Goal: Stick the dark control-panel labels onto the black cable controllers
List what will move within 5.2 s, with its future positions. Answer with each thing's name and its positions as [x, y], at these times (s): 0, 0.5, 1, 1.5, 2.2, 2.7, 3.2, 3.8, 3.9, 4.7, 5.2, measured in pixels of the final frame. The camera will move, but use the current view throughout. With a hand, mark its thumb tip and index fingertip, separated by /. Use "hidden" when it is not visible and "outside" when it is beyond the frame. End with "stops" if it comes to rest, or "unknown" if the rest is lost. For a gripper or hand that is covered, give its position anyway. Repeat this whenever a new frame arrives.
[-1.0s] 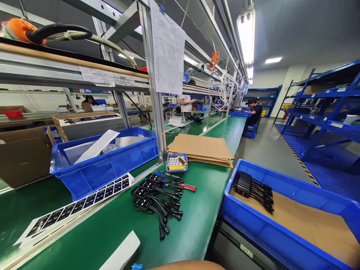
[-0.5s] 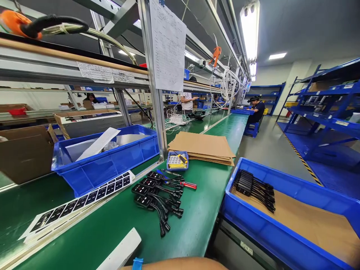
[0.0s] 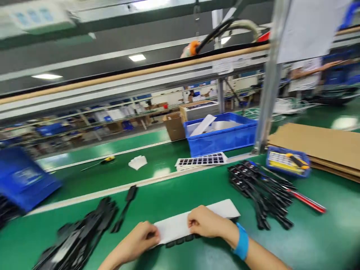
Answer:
white label backing sheet: [188, 224] [185, 227] [186, 225] [190, 219] [188, 229] [188, 223] [186, 221] [183, 219] [182, 213] [176, 197] [175, 196]
dark control-panel label: hidden hidden hidden hidden hidden hidden hidden hidden hidden [223, 171] [210, 184]
left hand: [156, 243]/[155, 252] [156, 249]/[157, 251] [165, 242]/[166, 241] [175, 234]/[169, 233] [181, 238]/[178, 240] [170, 227]/[168, 232] [157, 227]/[152, 230] [153, 224]/[153, 224] [152, 217]/[151, 219] [148, 203]/[143, 195] [133, 202]/[132, 192]
right hand: [193, 230]/[191, 232] [195, 232]/[193, 235] [192, 224]/[193, 231] [198, 218]/[203, 225] [206, 234]/[202, 235] [212, 219]/[208, 223] [224, 222]/[220, 219] [223, 210]/[221, 212] [220, 206]/[219, 207] [226, 171]/[229, 170] [214, 179]/[216, 180]

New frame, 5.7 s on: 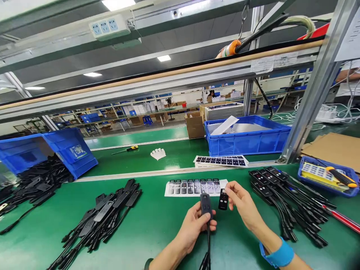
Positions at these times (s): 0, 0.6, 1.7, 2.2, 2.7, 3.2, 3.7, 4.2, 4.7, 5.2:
white label backing sheet: [196, 187] [196, 187] [196, 187] [196, 187] [196, 187] [196, 187] [196, 187] [197, 192] [201, 198] [196, 188]
black cable controller: [206, 205] [211, 215] [211, 215] [212, 216] [211, 217] [205, 212] [206, 204] [227, 198] [247, 192] [247, 192]
dark control-panel label: [223, 200] [214, 216] [214, 218] [215, 219] [213, 220] [208, 212] [207, 206] [232, 199] [254, 194] [254, 194]
dark control-panel label: [217, 186] [217, 186] [217, 186] [217, 186] [217, 186] [217, 186] [217, 186] [217, 186] [222, 198] [221, 187]
left hand: [213, 212]/[212, 203] [220, 236]/[215, 211] [218, 230]/[214, 212] [219, 231]/[215, 213] [209, 214]/[215, 216] [205, 208]/[207, 206] [203, 205]/[205, 200] [205, 217]/[200, 201] [207, 224]/[203, 207] [144, 197]/[140, 188]
right hand: [225, 188]/[226, 193] [214, 203]/[215, 205] [212, 207]/[214, 207] [212, 205]/[214, 206] [211, 208]/[210, 200] [208, 218]/[204, 196] [209, 214]/[205, 194] [240, 190]/[233, 183] [226, 186]/[226, 188] [231, 186]/[232, 184]

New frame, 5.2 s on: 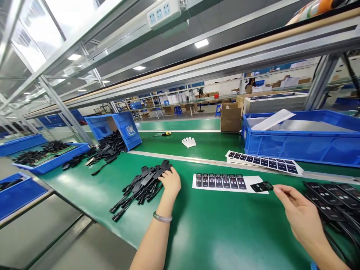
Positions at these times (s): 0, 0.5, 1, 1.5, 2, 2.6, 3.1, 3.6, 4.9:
white label backing sheet: [229, 182] [229, 182] [229, 182] [229, 182] [229, 182] [229, 182] [229, 182] [229, 182] [230, 195]
black cable controller: [166, 170] [210, 181] [238, 207] [245, 215] [245, 214] [246, 215] [244, 214] [238, 208] [293, 207]
dark control-panel label: [262, 187] [256, 195] [252, 204] [246, 212] [247, 212] [247, 213] [244, 211] [238, 204] [293, 206]
dark control-panel label: [241, 181] [241, 181] [241, 181] [241, 181] [241, 181] [241, 181] [241, 181] [241, 181] [254, 199]
left hand: [176, 175]/[173, 167] [212, 185]/[210, 180] [244, 224]/[241, 205] [250, 235]/[248, 212] [252, 228]/[249, 212] [253, 227]/[249, 213] [239, 206]/[246, 211] [242, 205]/[239, 203] [227, 212]/[230, 202]
right hand: [275, 189]/[274, 187] [267, 193]/[266, 196] [257, 196]/[258, 202] [247, 202]/[248, 207] [246, 203]/[248, 208] [246, 203]/[249, 208] [241, 207]/[242, 197] [242, 207]/[235, 192] [254, 191]/[251, 193]

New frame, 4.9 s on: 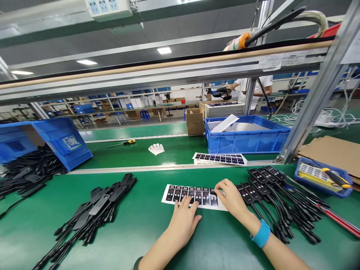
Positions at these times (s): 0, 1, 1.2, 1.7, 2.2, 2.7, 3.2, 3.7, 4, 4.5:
white label backing sheet: [198, 197] [195, 190] stops
black cable controller: hidden [158, 177] [186, 193] [208, 212] [210, 214] [211, 214] [211, 215] [206, 211] [205, 208] [204, 205]
dark control-panel label: [214, 198] [217, 193] [216, 195] [213, 207] [211, 212] [211, 213] [212, 214] [206, 209] [205, 205] [204, 202]
left hand: [197, 216]/[199, 204] [163, 179]/[158, 175] [191, 194]/[189, 195] [211, 230]/[210, 208] [214, 231]/[211, 209] [216, 225]/[212, 210] [216, 226]/[212, 211] [202, 206]/[206, 205] [206, 205]/[205, 202] [205, 204]/[204, 198]
right hand: [217, 188]/[215, 190] [225, 187]/[224, 191] [224, 188]/[224, 193] [214, 196]/[217, 200] [210, 201]/[213, 204] [210, 202]/[213, 204] [210, 203]/[213, 202] [202, 223]/[201, 198] [207, 206]/[199, 195] [205, 206]/[201, 192]

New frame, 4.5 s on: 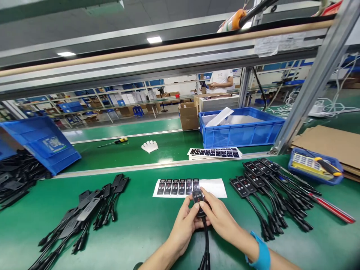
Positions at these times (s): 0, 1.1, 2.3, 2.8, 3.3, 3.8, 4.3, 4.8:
white label backing sheet: [190, 187] [199, 195] [196, 191] stops
black cable controller: hidden hidden [194, 202] [205, 210] [206, 211] [206, 211] [201, 208] [199, 206]
dark control-panel label: [196, 184] [204, 196] [209, 200] [205, 209] [206, 211] [207, 211] [201, 206] [199, 203]
left hand: [200, 202]/[199, 195] [200, 218]/[196, 201] [200, 206]/[197, 200] [208, 230]/[207, 205] [211, 223]/[209, 206] [211, 224]/[208, 206] [197, 205]/[202, 200] [202, 206]/[201, 199]
right hand: [200, 204]/[196, 189] [208, 186]/[207, 189] [212, 190]/[213, 193] [206, 197]/[208, 200] [205, 199]/[208, 200] [206, 199]/[209, 197] [196, 219]/[195, 200] [200, 205]/[194, 193]

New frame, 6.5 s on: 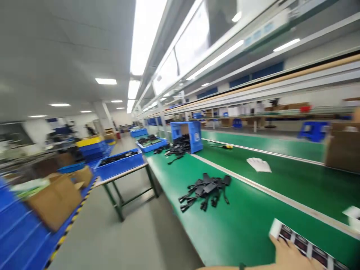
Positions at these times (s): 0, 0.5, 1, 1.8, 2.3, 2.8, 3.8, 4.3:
black cable controller: [226, 181] [226, 181] [226, 181] hidden hidden outside outside outside

